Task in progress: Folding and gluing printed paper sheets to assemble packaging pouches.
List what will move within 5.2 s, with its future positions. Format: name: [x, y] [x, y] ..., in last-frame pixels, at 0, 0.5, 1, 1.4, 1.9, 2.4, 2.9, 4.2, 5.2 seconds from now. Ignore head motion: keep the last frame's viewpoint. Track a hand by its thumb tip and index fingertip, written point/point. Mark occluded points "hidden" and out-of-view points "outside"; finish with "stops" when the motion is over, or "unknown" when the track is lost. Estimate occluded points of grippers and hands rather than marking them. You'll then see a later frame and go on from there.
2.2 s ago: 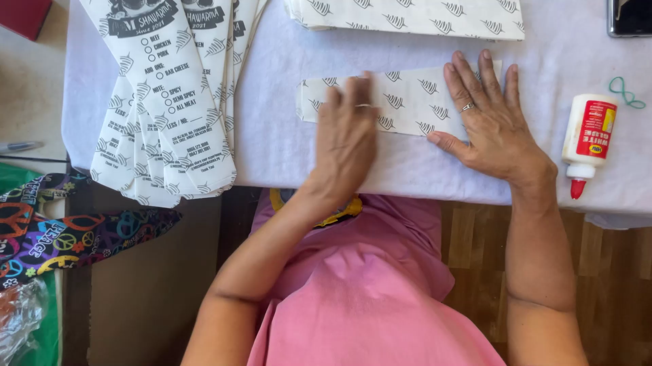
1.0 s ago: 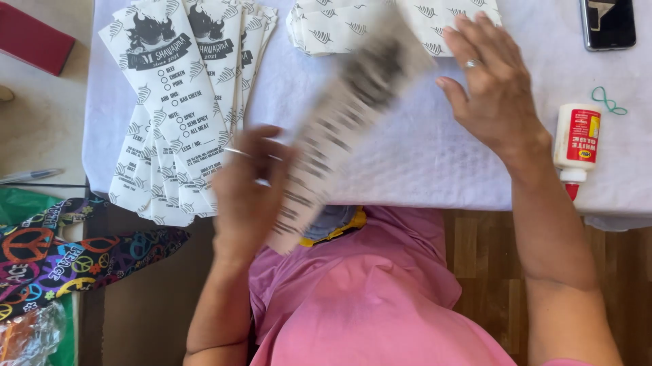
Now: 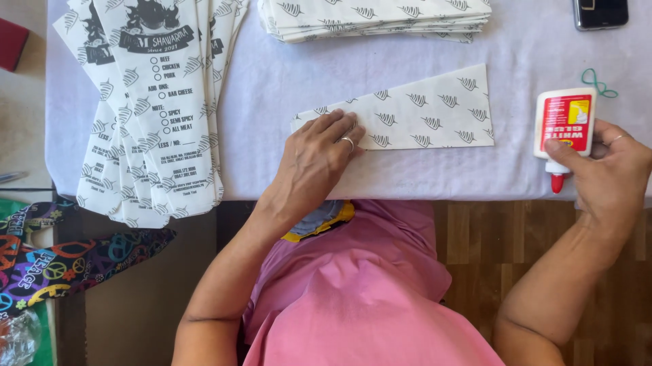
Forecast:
white glue bottle with red cap: [564, 130] [491, 143] [591, 148] [541, 140] [368, 143] [573, 128] [566, 127] [566, 127] [542, 114]
printed paper pouch: [399, 115] [406, 115] [409, 115] [406, 117] [403, 103] [401, 118] [398, 120] [169, 93] [169, 93]
printed paper pouch: [379, 10] [379, 10] [379, 10] [379, 10] [379, 10] [379, 10] [379, 10] [379, 10] [403, 96]
left hand: [361, 144]/[359, 130] [350, 116]/[341, 123] [350, 114]/[342, 120] [347, 110]/[338, 118] [341, 103]/[336, 107] [352, 173]/[363, 145] [356, 171]/[365, 149] [287, 134]/[283, 121] [343, 103]/[347, 112]
right hand: [547, 141]/[574, 120] [472, 151]/[508, 140] [582, 148]/outside [528, 143]/[567, 138] [363, 150]/[396, 139] [586, 118]/[618, 106] [385, 206]/[398, 136] [520, 121]/[525, 102] [512, 137]/[550, 138]

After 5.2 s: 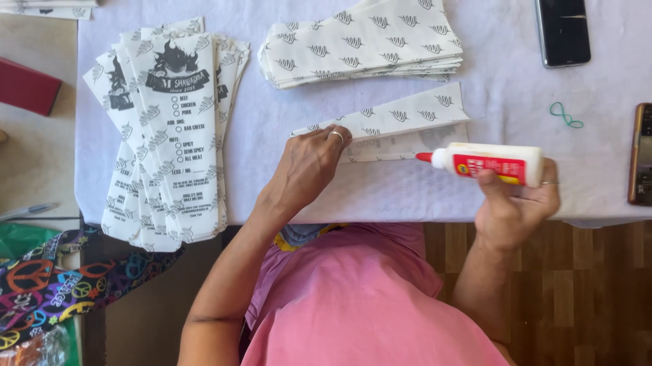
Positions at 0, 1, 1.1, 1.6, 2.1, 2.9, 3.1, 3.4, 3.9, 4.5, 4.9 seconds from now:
white glue bottle with red cap: [491, 164] [539, 157] [528, 155] [386, 149] [485, 135] [541, 159] stops
left hand: [334, 140]/[337, 148] [341, 125]/[333, 135] [341, 125]/[332, 135] [333, 117]/[331, 124] [343, 161]/[333, 153] [341, 174]/[357, 158] [329, 164]/[337, 154] [324, 157]/[324, 161] [321, 156]/[325, 159] [343, 182]/[351, 157] [343, 177]/[350, 159]
right hand: [482, 169]/[516, 169] [535, 158]/[561, 171] [524, 158]/[551, 167] [386, 161]/[413, 149] [497, 140]/[511, 129] [362, 196]/[375, 146] [369, 195]/[381, 145] [368, 194]/[380, 146] [369, 192]/[382, 144] [435, 166]/[459, 137] [385, 144]/[395, 101]

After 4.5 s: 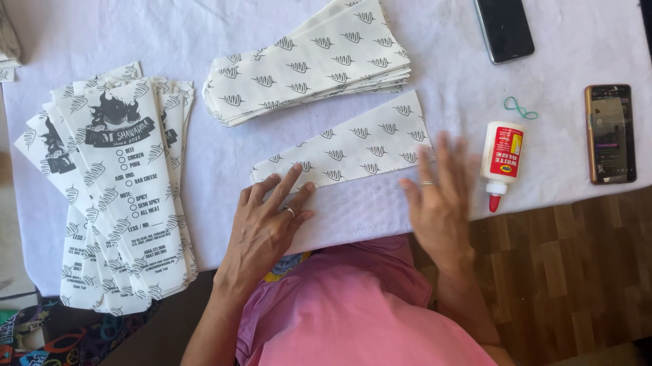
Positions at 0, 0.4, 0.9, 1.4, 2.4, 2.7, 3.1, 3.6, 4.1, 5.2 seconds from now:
white glue bottle with red cap: [502, 159] [502, 159] [502, 159] [502, 159] [502, 159] [502, 158] [527, 164] [441, 168] [501, 160] [411, 147]
printed paper pouch: [346, 148] [348, 150] [346, 149] [345, 149] [153, 185] [145, 191] stops
printed paper pouch: [311, 63] [311, 63] [311, 63] [311, 63] [311, 63] [349, 157] [351, 156] [349, 156] [349, 156] [357, 146]
left hand: [310, 210]/[314, 184] [310, 205]/[314, 185] [356, 181]/[324, 131] [374, 238]/[343, 155] [140, 200]/[118, 192] [317, 194]/[310, 169] [321, 186]/[322, 173] [309, 162]/[298, 170] [309, 157]/[297, 167] [307, 173]/[305, 165]
right hand: [399, 181]/[419, 149] [347, 164]/[351, 121] [363, 162]/[378, 108] [380, 144]/[415, 90] [387, 189]/[387, 161] [494, 166]/[539, 146] [512, 170]/[535, 148] [427, 174]/[456, 169] [486, 164]/[522, 153] [409, 160]/[427, 135]

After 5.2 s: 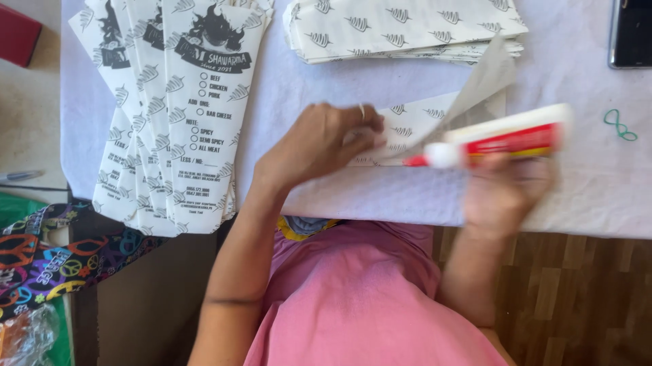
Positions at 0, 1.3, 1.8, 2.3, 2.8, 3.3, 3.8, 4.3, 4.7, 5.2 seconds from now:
white glue bottle with red cap: [499, 138] [590, 162] stops
printed paper pouch: [423, 124] [414, 131] [417, 131] [417, 131] [413, 130] [407, 134] [419, 137] [405, 217] [427, 237] [411, 230]
left hand: [380, 139]/[377, 130] [352, 166]/[358, 162] [362, 172]/[384, 159] [377, 181]/[384, 160] [397, 164]/[383, 164] [359, 151]/[352, 114] [402, 199]/[412, 157] [360, 221]/[375, 192] [399, 236]/[418, 225] [392, 230]/[387, 220]
right hand: [493, 152]/[520, 129] [447, 157]/[448, 157] [419, 183]/[414, 153] [488, 158]/[492, 148] [434, 159]/[460, 91] [434, 163]/[478, 85] [385, 242]/[413, 154] [474, 107]/[501, 66] [426, 82]/[420, 21] [429, 65]/[432, 17]

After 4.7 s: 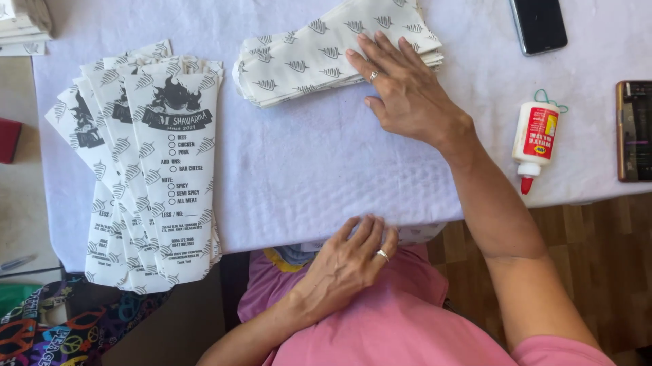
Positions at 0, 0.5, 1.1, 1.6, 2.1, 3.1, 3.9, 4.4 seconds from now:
white glue bottle with red cap: [535, 139] [535, 139] [535, 139] [535, 139] [535, 139] [547, 165] [535, 164] [535, 164]
printed paper pouch: [399, 236] [396, 234] [390, 226] [152, 185] [162, 184] stops
printed paper pouch: [341, 54] [346, 48] [352, 68] [375, 158] [385, 160] [374, 159] [371, 221] [376, 259]
left hand: [377, 240]/[392, 227] [381, 238]/[375, 231] [363, 231]/[369, 236] [119, 206]/[96, 192] [221, 178]/[221, 180] [340, 187]/[351, 184] [357, 234]/[355, 237] [365, 256]/[368, 243]
right hand: [371, 99]/[350, 51] [371, 84]/[360, 45] [386, 67]/[376, 66] [387, 170]/[382, 162] [521, 150]/[575, 131] [549, 171]/[579, 150] [524, 223]/[496, 181] [457, 226]/[465, 220]

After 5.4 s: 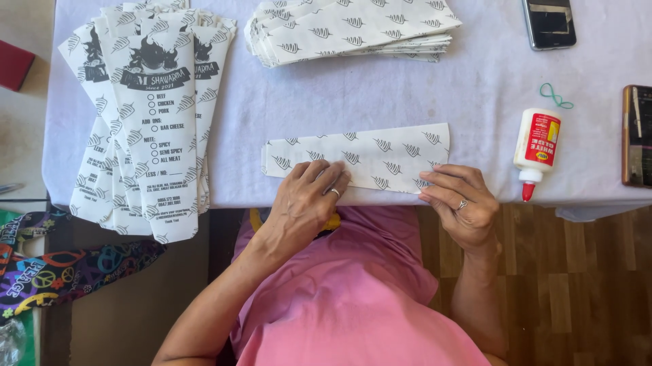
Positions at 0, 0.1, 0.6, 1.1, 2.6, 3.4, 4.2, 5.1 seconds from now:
printed paper pouch: [362, 158] [363, 157] [362, 160] [360, 159] [359, 159] [362, 159] [369, 156] [374, 150]
left hand: [337, 186]/[343, 180] [338, 185]/[344, 179] [338, 191]/[347, 175] [340, 194]/[348, 177] [301, 162]/[296, 138] [332, 176]/[319, 133] [341, 183]/[332, 134] [353, 181]/[356, 158]
right hand: [421, 190]/[422, 190] [421, 191]/[423, 190] [418, 190]/[421, 190] [405, 181]/[413, 172] [382, 192]/[407, 125] [381, 188]/[407, 124] [415, 229]/[449, 172] [528, 146]/[537, 149]

